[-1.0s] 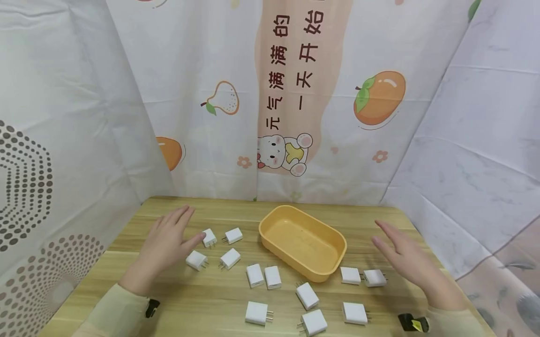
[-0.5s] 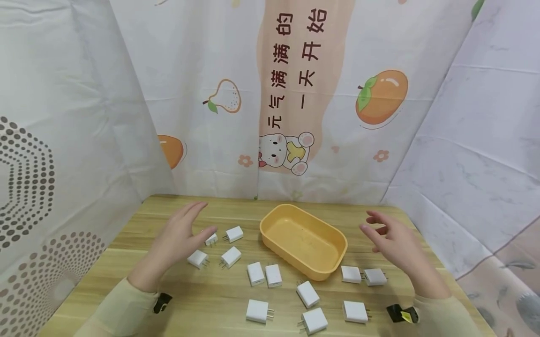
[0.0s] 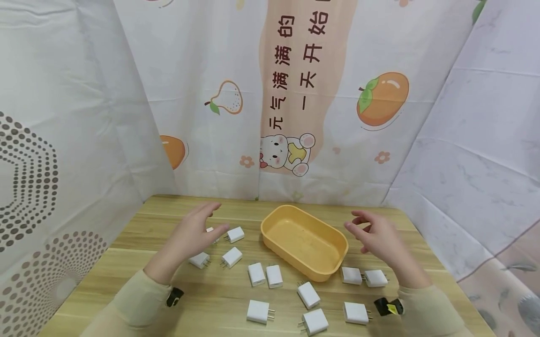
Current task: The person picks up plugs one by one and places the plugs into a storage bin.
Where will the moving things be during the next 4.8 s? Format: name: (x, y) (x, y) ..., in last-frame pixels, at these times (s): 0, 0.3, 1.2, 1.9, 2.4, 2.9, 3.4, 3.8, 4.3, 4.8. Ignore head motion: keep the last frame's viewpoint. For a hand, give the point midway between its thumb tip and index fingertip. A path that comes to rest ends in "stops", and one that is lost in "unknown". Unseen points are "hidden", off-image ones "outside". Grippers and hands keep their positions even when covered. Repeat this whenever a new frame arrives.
left hand: (228, 216) (226, 223) (211, 256) (202, 265) (203, 262) (202, 262) (203, 263) (203, 263) (202, 263) (207, 252)
right hand: (353, 219) (350, 221) (345, 233) (345, 237) (346, 235) (349, 238) (347, 245) (352, 249) stops

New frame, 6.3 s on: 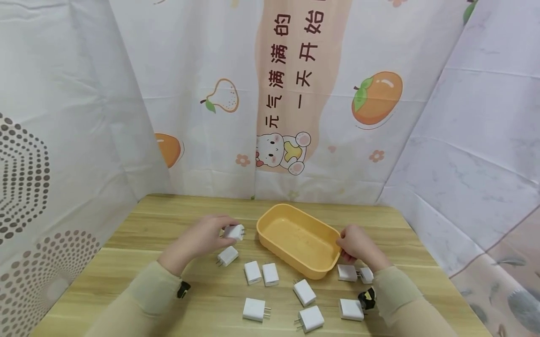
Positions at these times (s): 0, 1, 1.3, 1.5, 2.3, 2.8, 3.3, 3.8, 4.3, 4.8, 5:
white charger plug: (235, 232) (285, 225) (288, 227) (288, 229) (290, 240) (288, 249) stops
left hand: (242, 236) (292, 231) (296, 232) (296, 234) (297, 245) (298, 242) (299, 234) (279, 228) (261, 223) (240, 222) (231, 221)

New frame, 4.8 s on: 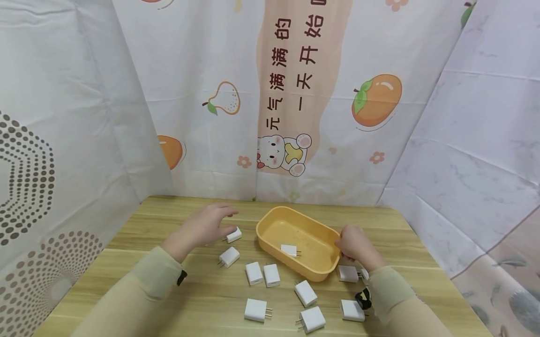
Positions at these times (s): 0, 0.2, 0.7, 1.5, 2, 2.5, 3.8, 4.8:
left hand: (242, 222) (232, 222) (222, 221) (211, 231) (212, 235) (213, 239) (215, 239) (215, 234)

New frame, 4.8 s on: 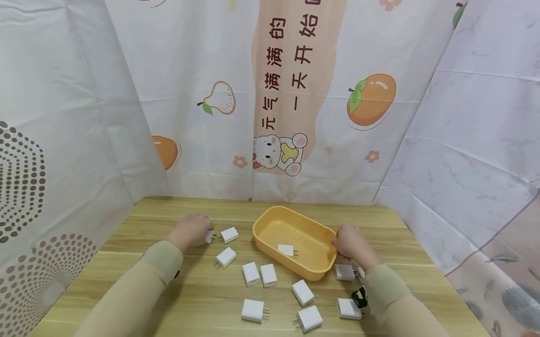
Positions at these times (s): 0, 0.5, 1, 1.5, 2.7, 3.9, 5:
white charger plug: (209, 236) (215, 224) (224, 217) (233, 216) (243, 220) (270, 223) (271, 227)
left hand: (211, 235) (218, 226) (230, 220) (239, 217) (251, 221) (278, 225) (278, 231)

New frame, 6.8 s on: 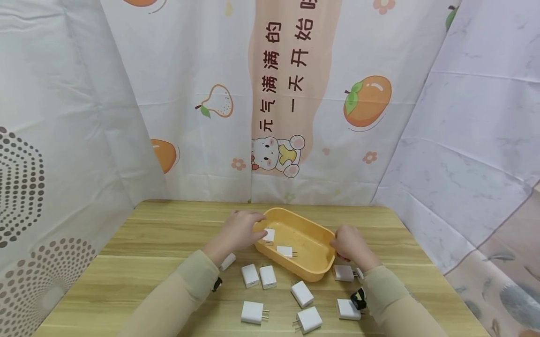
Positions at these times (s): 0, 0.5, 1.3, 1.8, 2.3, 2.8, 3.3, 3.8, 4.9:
left hand: (272, 227) (254, 222) (231, 218) (234, 226) (236, 243) (230, 261) (228, 266) stops

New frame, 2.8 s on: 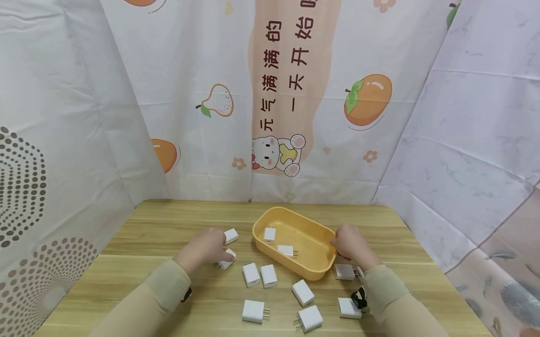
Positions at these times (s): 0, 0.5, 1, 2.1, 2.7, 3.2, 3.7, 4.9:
white charger plug: (227, 258) (230, 257) (231, 257) (232, 256) (235, 242) (238, 229) (242, 223) (257, 224)
left hand: (231, 260) (229, 265) (229, 264) (229, 264) (238, 248) (243, 230) (247, 224) (263, 226)

